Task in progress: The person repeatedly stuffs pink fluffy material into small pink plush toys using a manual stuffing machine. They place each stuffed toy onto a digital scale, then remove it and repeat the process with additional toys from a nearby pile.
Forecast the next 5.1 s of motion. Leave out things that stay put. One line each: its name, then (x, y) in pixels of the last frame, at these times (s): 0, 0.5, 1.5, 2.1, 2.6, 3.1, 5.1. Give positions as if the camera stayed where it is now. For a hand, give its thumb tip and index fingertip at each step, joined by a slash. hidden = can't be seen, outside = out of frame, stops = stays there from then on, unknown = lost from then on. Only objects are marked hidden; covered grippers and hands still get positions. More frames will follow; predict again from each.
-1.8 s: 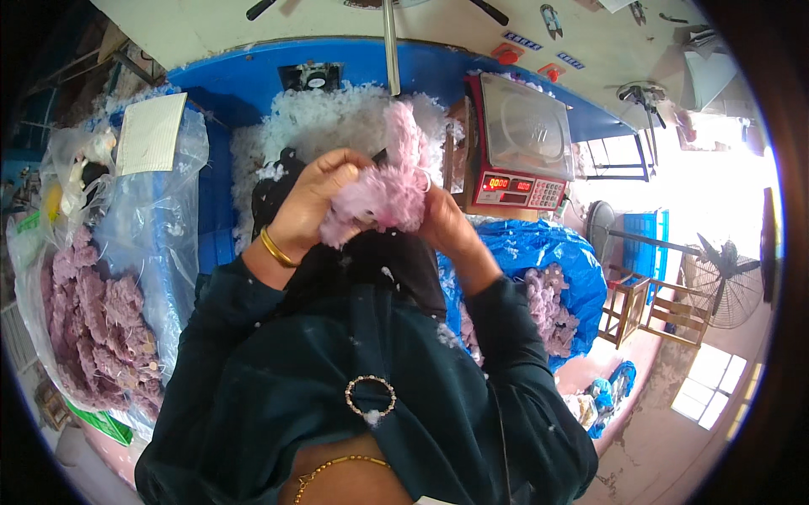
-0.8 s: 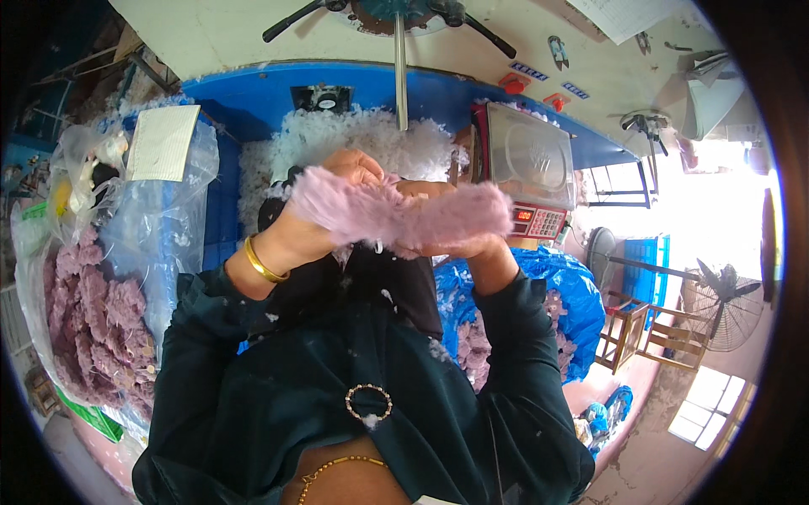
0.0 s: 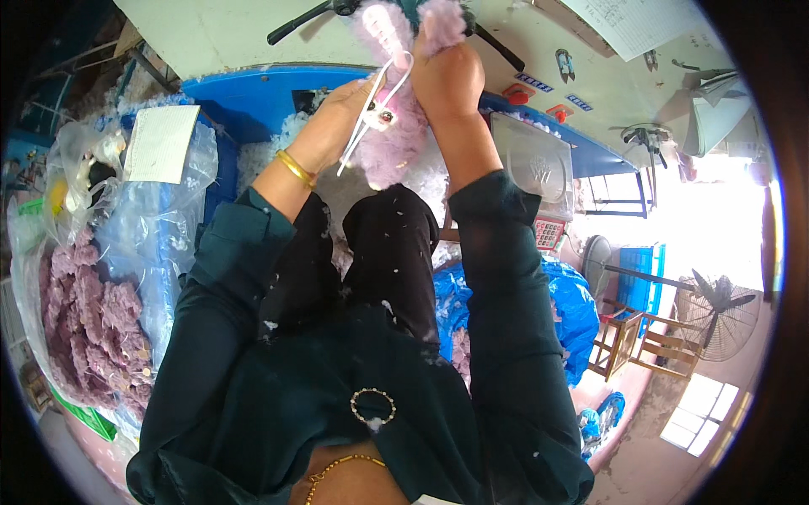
pink plush bunny toy: (394, 114) (424, 127) (406, 179) (396, 91) (387, 142) (386, 113) (379, 93)
left hand: (375, 81)/(393, 88) (386, 153)/(381, 128) (367, 147)/(386, 140) (381, 138)/(392, 124) (390, 189)/(387, 153) (412, 168)/(416, 162) (386, 124)/(404, 108)
right hand: (416, 38)/(432, 43) (401, 144)/(418, 117) (428, 170)/(396, 167) (398, 77)/(420, 81) (397, 121)/(414, 130) (399, 77)/(417, 87) (398, 63)/(414, 77)

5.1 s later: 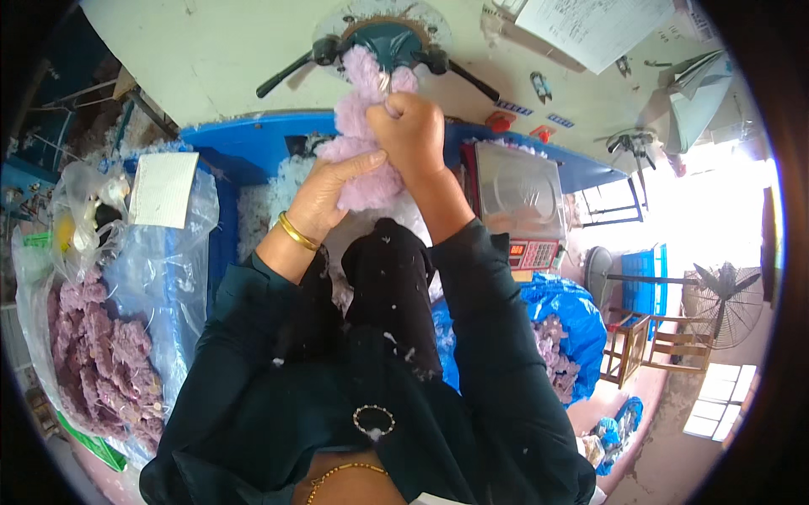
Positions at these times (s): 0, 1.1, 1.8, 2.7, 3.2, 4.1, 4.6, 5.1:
pink plush bunny toy: (364, 141) (373, 170) (379, 158) (402, 207) (517, 201) (402, 216) (404, 191) hidden
pink plush bunny toy: hidden hidden hidden hidden hidden (188, 221) (274, 253) (307, 267)
left hand: (371, 173)/(386, 156) (388, 194)/(382, 163) (385, 200)/(369, 156) (333, 256)/(334, 214) (112, 344)/(111, 358) (155, 236)/(157, 220) (243, 237)/(251, 225) (285, 244)/(294, 229)
right hand: (377, 114)/(393, 125) (384, 216)/(388, 162) (371, 210)/(398, 158) (409, 245)/(425, 191) (542, 194)/(549, 200) (397, 264)/(419, 208) (393, 244)/(418, 198) (342, 276)/(345, 238)

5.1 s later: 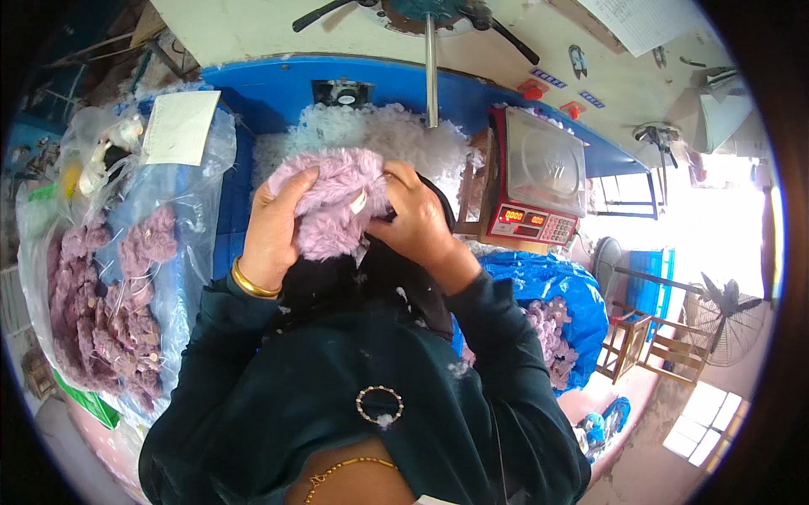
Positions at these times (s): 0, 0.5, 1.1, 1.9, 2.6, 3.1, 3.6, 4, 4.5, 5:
pink plush bunny toy: (331, 202) (385, 190) (412, 150) (425, 115) (433, 104) (430, 149) (408, 154) (423, 85) (407, 85) (399, 101)
left hand: (312, 174)/(323, 160) (373, 200)/(388, 183) (407, 125)/(407, 111) (406, 117)/(411, 105) (422, 148)/(401, 118) (393, 129)/(407, 116) (392, 97)/(427, 104) (430, 140)/(414, 118) (380, 84)/(399, 98) (410, 121)/(425, 110)
right hand: (367, 216)/(375, 175) (402, 198)/(390, 184) (447, 137)/(447, 124) (441, 78)/(452, 75) (440, 47)/(448, 66) (449, 144)/(423, 141) (414, 144)/(438, 150) (419, 49)/(437, 50) (415, 28)/(430, 36) (417, 66)/(438, 77)

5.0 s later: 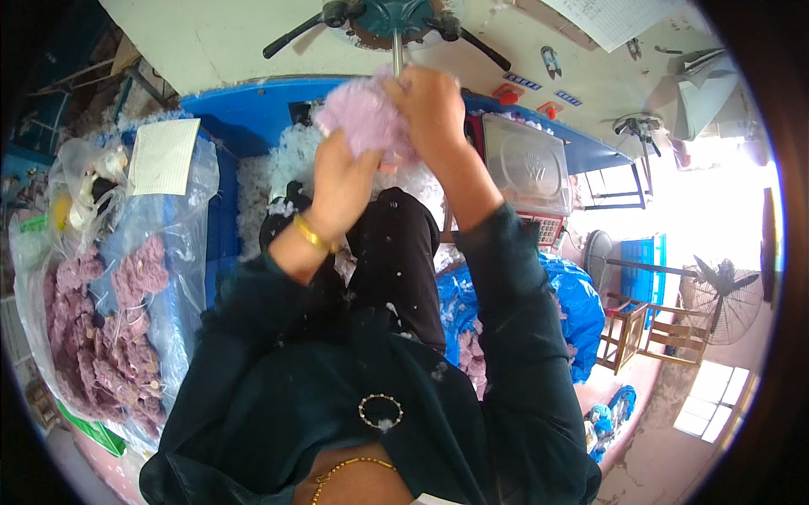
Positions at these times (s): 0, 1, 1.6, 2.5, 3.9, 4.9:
pink plush bunny toy: (367, 120) (384, 102) (378, 103) (405, 123) (400, 132) (408, 173)
left hand: (378, 140)/(392, 127) (402, 164)/(394, 149) (390, 148)/(407, 126) (406, 126)/(412, 116) (409, 174)/(386, 122) (332, 200)/(338, 174)
right hand: (382, 83)/(404, 92) (394, 106)/(410, 111) (384, 79)/(398, 87) (417, 136)/(410, 87) (382, 175)/(402, 121) (400, 215)/(423, 153)

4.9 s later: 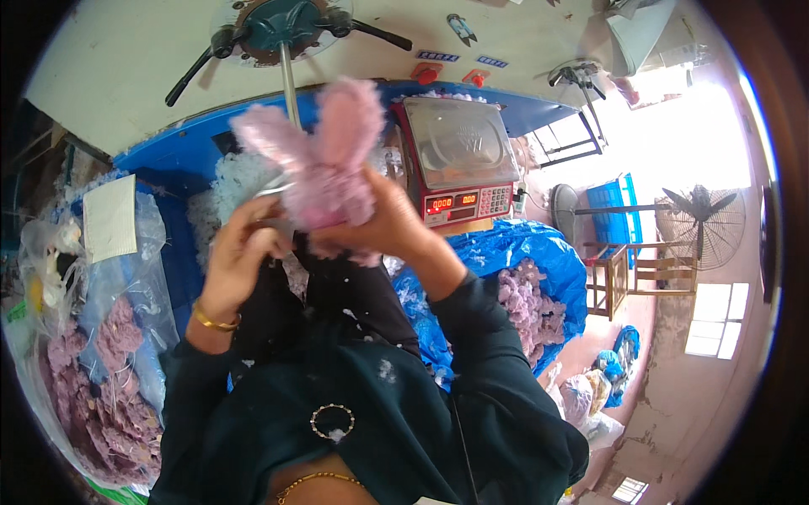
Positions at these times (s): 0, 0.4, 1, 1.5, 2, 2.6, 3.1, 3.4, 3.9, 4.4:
pink plush bunny toy: (326, 183) (455, 150) (456, 155) hidden hidden hidden hidden hidden hidden hidden
pink plush bunny toy: (118, 335) (119, 336) (113, 323) (225, 273) (274, 256) (288, 248) (303, 231) (278, 185) (274, 130) (312, 164)
left hand: (259, 227)/(260, 200) (123, 321)/(109, 327) (112, 323)/(107, 311) (199, 251)/(226, 220) (278, 245)/(293, 238) (301, 260)/(306, 241) (297, 232)/(287, 208) (289, 158)/(287, 139) (269, 112)/(287, 110) (297, 169)/(294, 146)
right hand: (326, 227)/(338, 158) (463, 136)/(482, 134) (449, 138)/(455, 133) (478, 221)/(480, 204) (309, 268)/(291, 223) (319, 262)/(289, 228) (332, 246)/(320, 215) (325, 170)/(324, 148) (303, 64)/(318, 66) (320, 173)/(323, 137)

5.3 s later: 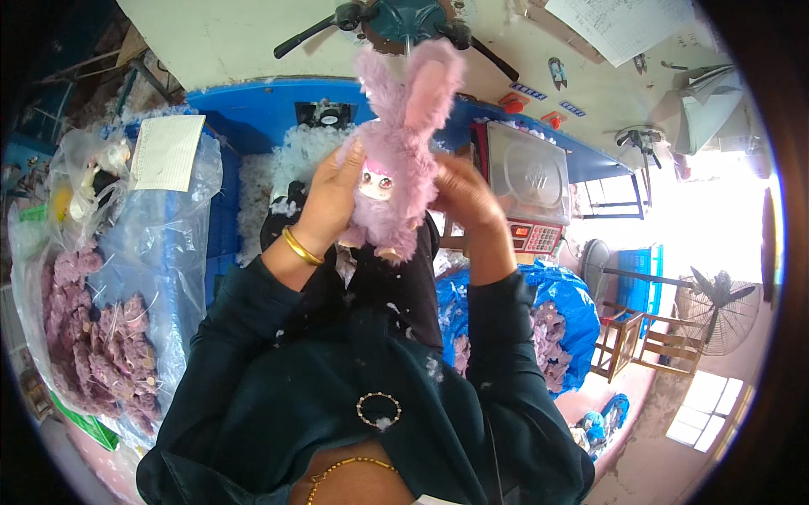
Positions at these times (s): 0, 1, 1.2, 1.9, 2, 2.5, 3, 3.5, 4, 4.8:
pink plush bunny toy: (392, 170) (395, 117) (390, 147) (377, 141) (385, 122) (384, 112) (392, 133) (387, 142) (383, 106) (418, 134)
left hand: (362, 148)/(380, 142) (413, 175)/(388, 160) (398, 186)/(393, 169) (398, 167)/(398, 158) (392, 143)/(399, 133) (403, 126)/(407, 119) (407, 162)/(410, 148) (414, 189)/(415, 171) (385, 156)/(413, 130) (411, 117)/(434, 121)
right hand: (434, 165)/(412, 163) (403, 96)/(413, 95) (402, 120)/(414, 122) (400, 106)/(415, 114) (398, 97)/(413, 107) (403, 82)/(417, 91) (408, 130)/(423, 134) (406, 122)/(416, 129) (404, 85)/(418, 99) (450, 109)/(439, 102)

